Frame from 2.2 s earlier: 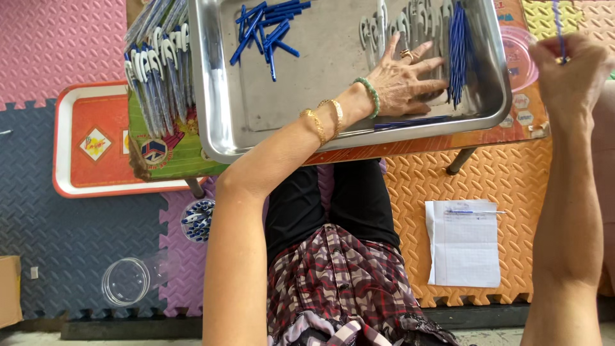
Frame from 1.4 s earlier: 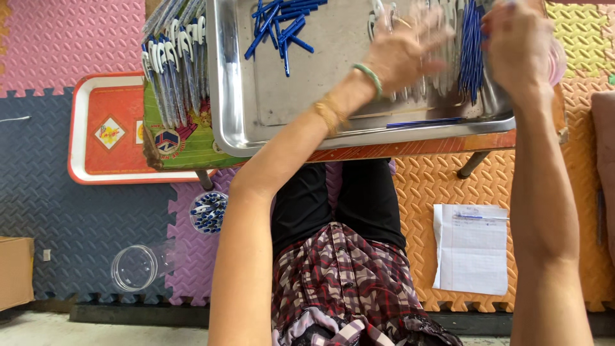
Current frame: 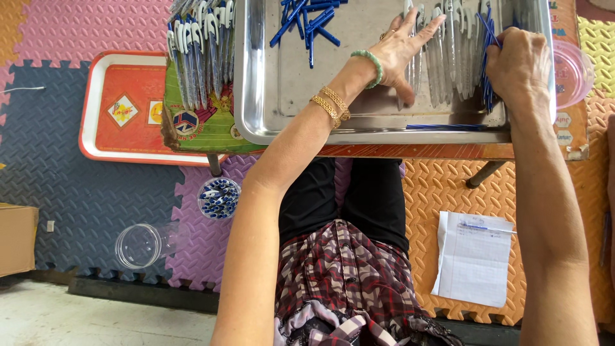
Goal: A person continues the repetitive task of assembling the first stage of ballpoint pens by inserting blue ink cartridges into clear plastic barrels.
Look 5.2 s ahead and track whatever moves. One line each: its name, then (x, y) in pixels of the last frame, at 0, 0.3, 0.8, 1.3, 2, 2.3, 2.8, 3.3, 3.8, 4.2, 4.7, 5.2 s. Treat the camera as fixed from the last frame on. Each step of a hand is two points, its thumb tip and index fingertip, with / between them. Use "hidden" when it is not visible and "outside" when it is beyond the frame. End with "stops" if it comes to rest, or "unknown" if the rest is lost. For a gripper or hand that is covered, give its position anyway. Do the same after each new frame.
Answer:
thin blue ink refill: (488, 30) (486, 17) outside outside outside outside (449, 2) (444, 5) (444, 5) (436, 8) (431, 1) outside
clear pen barrel with white clip: hidden hidden hidden hidden (331, 25) (366, 32) (373, 35) (373, 42) (374, 45) (372, 50) (365, 44) (367, 60)
left hand: (413, 108)/(441, 12) (404, 109)/(435, 16) (247, 16)/(241, 26) (204, 49)/(205, 36) (338, 13)/outside (378, 29)/outside (384, 28)/outside (387, 34)/(388, 10) (388, 34)/(385, 19) (386, 38)/(383, 20) (379, 36)/(381, 11) (382, 54)/(383, 16)
right hand: (490, 49)/(498, 47) (493, 34)/(497, 39) (487, 9)/(498, 37) (475, 13)/(490, 34) outside outside (392, 7)/(401, 3) (385, 14)/(396, 12) (385, 13)/(397, 11) (386, 13)/(396, 16) outside outside/(386, 5)

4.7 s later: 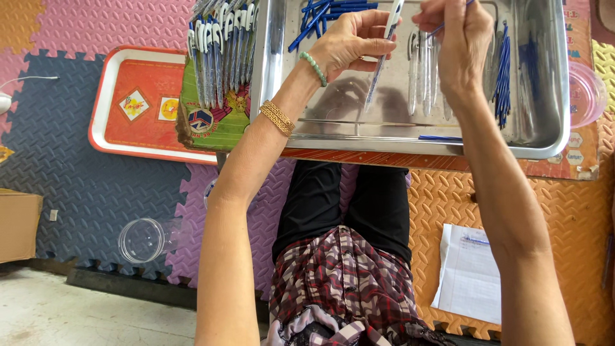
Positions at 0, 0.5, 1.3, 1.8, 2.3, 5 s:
thin blue ink refill: (452, 16) (441, 11) (449, 12) outside outside hidden
clear pen barrel with white clip: (382, 54) (383, 69) (384, 78) (380, 80) (385, 40) (379, 63)
short blue plastic tube: hidden hidden (416, 19) outside outside hidden
left hand: (397, 47)/(400, 23) (398, 65)/(401, 28) (396, 77)/(407, 25) (408, 61)/(406, 29) (396, 4)/outside (399, 39)/(399, 28)
right hand: outside/(425, 12) (409, 5)/(406, 17) outside/(420, 14) (430, 19)/(436, 25) outside unknown

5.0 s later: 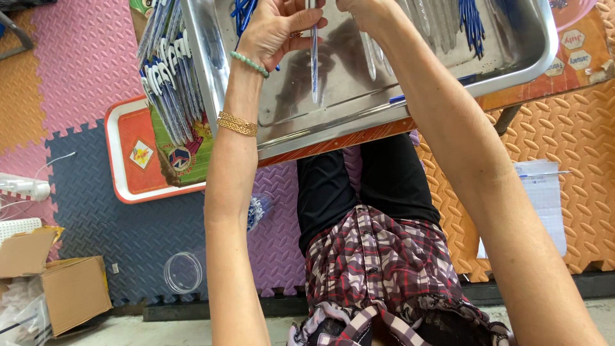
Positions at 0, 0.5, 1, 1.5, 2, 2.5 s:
thin blue ink refill: hidden hidden hidden (234, 171) (235, 146) (225, 161)
clear pen barrel with white clip: (314, 46) (316, 48) (298, 56) (279, 35) (278, 31) (283, 34)
left hand: (322, 14)/(321, 1) (329, 18)/(328, 7) (317, 13)/outside (287, 11)/outside (286, 5)/outside outside

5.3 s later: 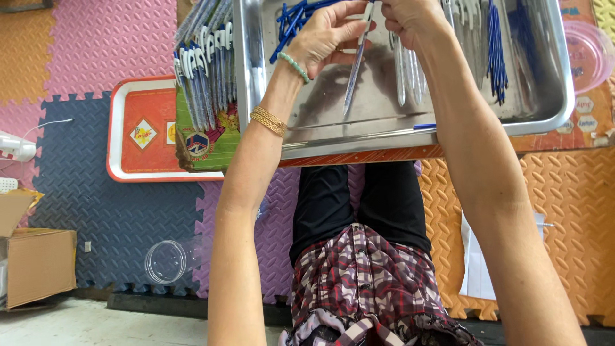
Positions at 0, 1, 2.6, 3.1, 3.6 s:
clear pen barrel with white clip: (358, 58) (360, 63) (358, 65) (349, 53) (343, 46)
left hand: (370, 26)/(373, 3) (376, 42)/(379, 14) (365, 42)/(370, 8) (350, 20)/(348, 17) (344, 15)/(344, 5)

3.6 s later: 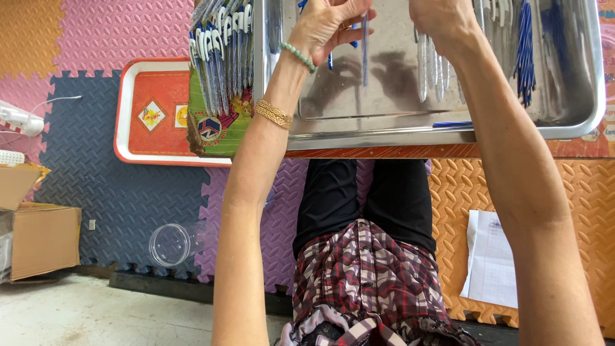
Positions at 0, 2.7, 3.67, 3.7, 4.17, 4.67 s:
thin blue ink refill: hidden (566, 19) (468, 29) (488, 22) outside hidden
left hand: (369, 4)/outside outside (403, 4)/outside (404, 5)/outside outside (255, 26)/(261, 26)
right hand: outside (552, 46)/(552, 52) (467, 57)/(463, 61) (485, 51)/(480, 56) (600, 35)/(610, 34) (598, 14)/(573, 7)

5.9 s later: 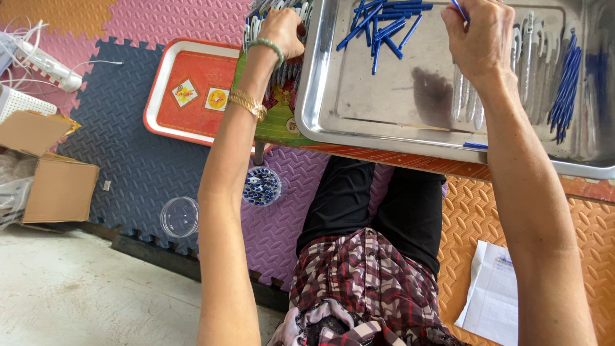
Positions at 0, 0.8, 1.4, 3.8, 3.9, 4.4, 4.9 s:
thin blue ink refill: (459, 10) (445, 12) (446, 11) hidden hidden (462, 13) outside
clear pen barrel with white clip: hidden hidden (248, 59) (422, 54) (421, 56) (418, 59) (423, 57)
left hand: (288, 51)/(298, 44) (269, 29)/(257, 23) (256, 46)/(256, 51) (438, 35)/(437, 7) (440, 35)/(437, 9) (440, 34)/(444, 16) (437, 55)/(448, 26)
right hand: (450, 8)/(463, 25) (445, 18)/(451, 22) (446, 19)/(458, 26) unknown

